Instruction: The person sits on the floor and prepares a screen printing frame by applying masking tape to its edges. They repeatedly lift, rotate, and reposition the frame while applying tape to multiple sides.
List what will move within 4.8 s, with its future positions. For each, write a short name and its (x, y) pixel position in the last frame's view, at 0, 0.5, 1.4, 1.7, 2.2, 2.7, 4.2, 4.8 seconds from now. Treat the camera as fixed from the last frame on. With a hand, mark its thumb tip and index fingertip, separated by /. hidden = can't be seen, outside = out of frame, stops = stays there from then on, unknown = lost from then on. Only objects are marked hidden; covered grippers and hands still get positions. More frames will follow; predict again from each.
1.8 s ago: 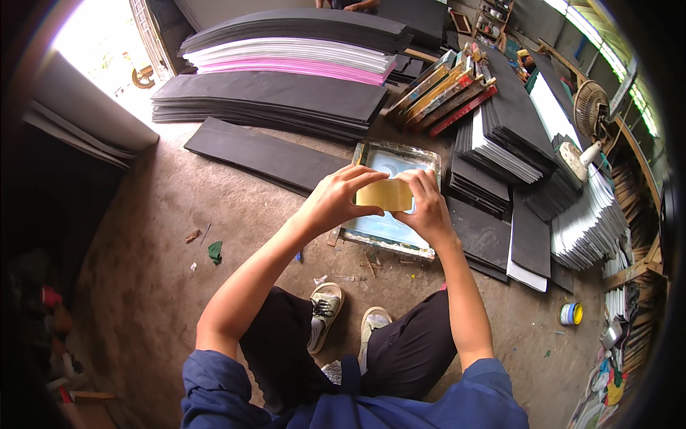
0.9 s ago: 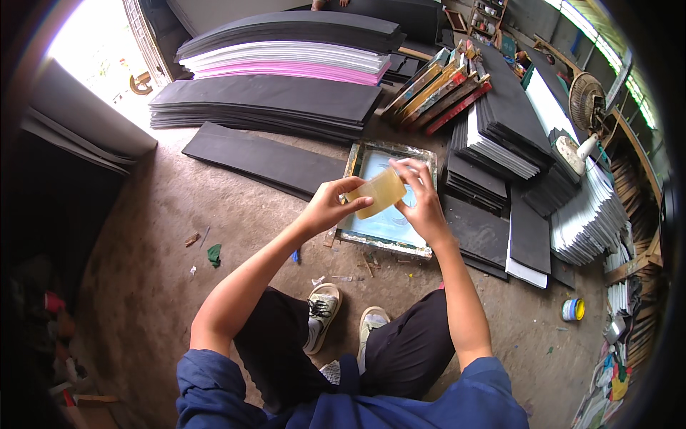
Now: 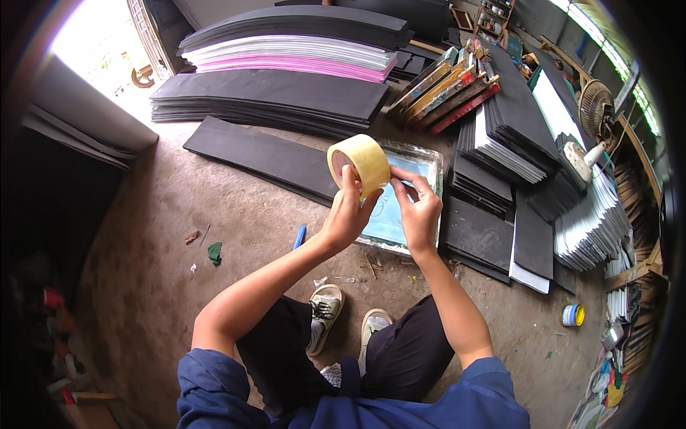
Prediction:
roll of yellowish clear tape: (359, 166) (356, 170) (364, 185) (364, 191) (374, 203) (391, 213) (350, 213) (340, 207)
left hand: (378, 191)/(359, 170) (376, 192)/(360, 172) (378, 194)/(362, 178) (381, 199)/(366, 183) (385, 198)/(373, 188) (386, 206)/(381, 209) (347, 190)/(346, 194) (337, 175)/(334, 184)
right hand: (394, 180)/(394, 171) (388, 183)/(388, 170) (384, 189)/(391, 177) (384, 194)/(388, 185) (390, 188)/(394, 186) (419, 182)/(425, 183) (461, 180)/(461, 182) (470, 192)/(470, 195)

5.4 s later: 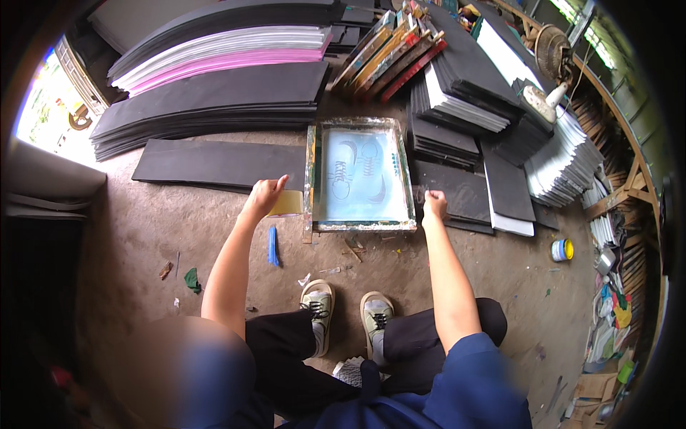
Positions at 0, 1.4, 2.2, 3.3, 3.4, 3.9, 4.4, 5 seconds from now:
roll of yellowish clear tape: (284, 203) (293, 215) (278, 220) (282, 223) (283, 222) (276, 219) (276, 219) (286, 224)
blue utility knife: (273, 246) (273, 246) (273, 246) (273, 246) (273, 246) (268, 234) (292, 207) (317, 232)
left hand: (289, 179)/(277, 194) (293, 205)/(282, 209) (278, 209)/(269, 215) (291, 212)/(280, 222) (291, 213)/(281, 222) (279, 250)/(266, 243) (291, 223)/(293, 218) (311, 219)/(308, 216)
right hand: (426, 191)/(428, 194) (407, 230)/(423, 230) (406, 229)/(426, 233) (315, 239)/(322, 217) (305, 243)/(314, 218) (300, 243)/(308, 220) (308, 213)/(305, 213) (318, 232)/(325, 235)

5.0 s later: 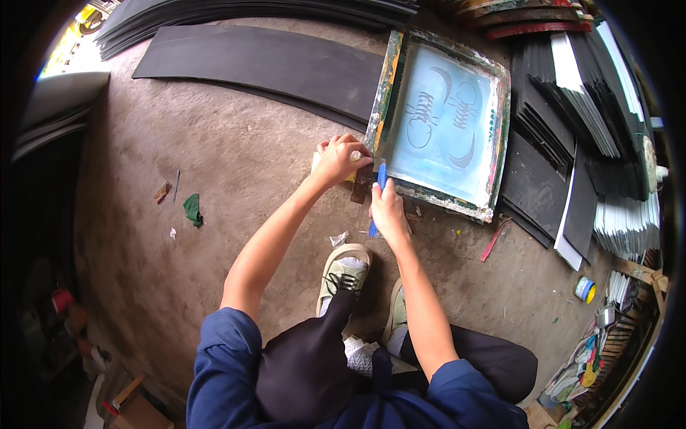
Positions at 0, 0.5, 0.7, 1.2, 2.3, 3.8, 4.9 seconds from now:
roll of yellowish clear tape: (334, 167) (333, 167) (334, 167) (340, 172) (294, 163) stops
blue utility knife: (378, 193) (372, 195) (367, 221) (468, 200) (325, 178) (335, 198) (335, 198)
strip of clear tape: hidden hidden (426, 197) (426, 197) (426, 197) (440, 198) (638, 305)
left hand: (370, 162)/(366, 156) (371, 164)/(367, 160) (370, 164)/(366, 161) (346, 158)/(333, 158) (306, 183)/(301, 172) (371, 171)/(370, 165) (540, 202)/(565, 67)
right hand: (375, 184)/(382, 187) (367, 191)/(373, 194) (364, 216)/(371, 217) (450, 196)/(471, 196) (316, 184)/(331, 170) (494, 211)/(497, 209) (647, 266)/(660, 264)

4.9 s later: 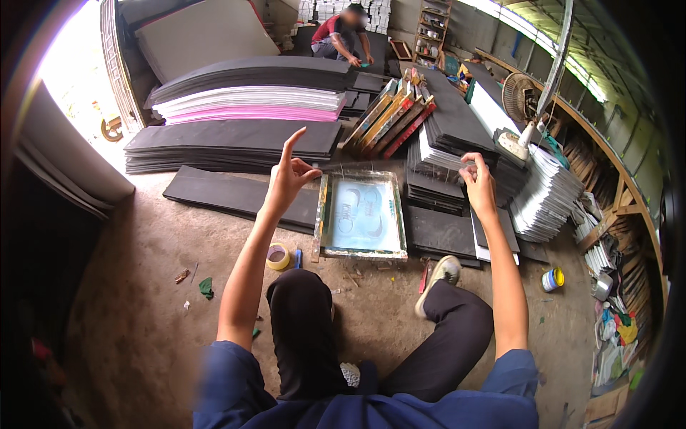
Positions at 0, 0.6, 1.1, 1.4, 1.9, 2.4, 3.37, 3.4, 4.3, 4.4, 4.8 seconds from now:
strip of clear tape: (391, 168) (382, 177) (364, 206) (363, 221) (361, 239) (361, 244) (362, 251) (361, 251) (361, 255) stops
left hand: (319, 168)/(310, 152) (314, 166)/(310, 169) (317, 195)/(310, 201) (322, 217)/(315, 220) (326, 231)/(318, 231) (327, 234)/(319, 234) (325, 245)/(320, 242) (326, 246)/(321, 243) (322, 253)/(324, 252) stops
right hand: (461, 172)/(466, 162) (446, 175)/(446, 177) (417, 203)/(419, 205) (411, 219)/(413, 218) (407, 238)/(410, 239) (407, 241)/(408, 243) (403, 252)/(402, 253) (403, 253)/(402, 254) (401, 256)/(399, 255) stops

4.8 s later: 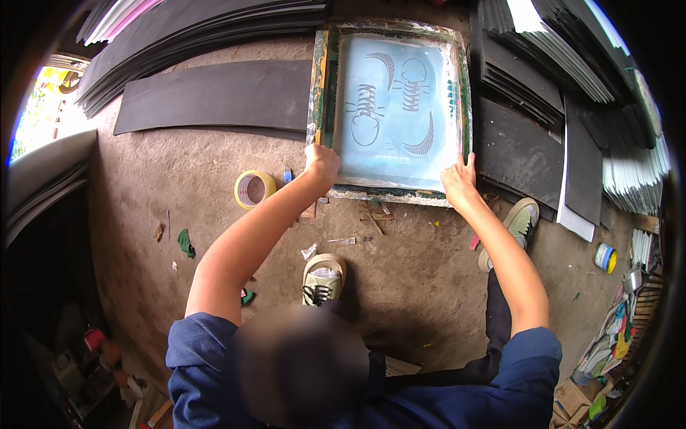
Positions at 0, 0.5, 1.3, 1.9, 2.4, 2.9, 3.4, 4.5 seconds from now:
left hand: (324, 176)/(325, 169) (330, 170)/(321, 136) (334, 184)/(359, 156) (325, 190)/(330, 170) (321, 186)/(321, 180) (321, 197)/(323, 192) (323, 199)/(325, 192) (328, 187)/(304, 164)
right hand: (452, 191)/(449, 177) (451, 184)/(449, 173) (450, 204)/(447, 192) (459, 204)/(458, 192) (462, 195)/(462, 192) (463, 204)/(461, 201) (466, 215)/(459, 202) (443, 217)/(451, 193)

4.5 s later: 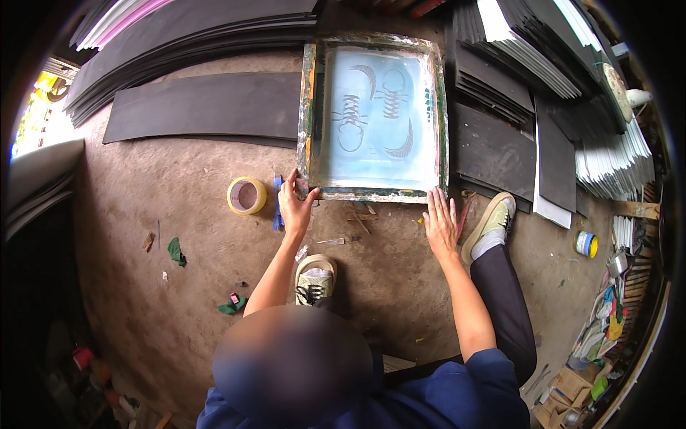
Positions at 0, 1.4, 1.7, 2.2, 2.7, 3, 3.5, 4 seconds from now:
wooden screen printing frame with blue mesh: (373, 118) (373, 118) (373, 118) (373, 118) (373, 118) (374, 118) (384, 141) (467, 36)
left hand: (317, 191)/(295, 170) (308, 185)/(296, 169) (307, 186)/(297, 171) (317, 182)/(301, 179) (318, 177)/(293, 167) (310, 174)/(299, 179) (306, 206)/(301, 206) (284, 152)/(290, 130)
right hand: (426, 214)/(432, 191) (426, 202)/(421, 187) (395, 205)/(388, 179) (424, 200)/(420, 186) (422, 214)/(437, 184) (424, 190)/(447, 165) (449, 186)/(471, 175) (561, 178)/(576, 172)

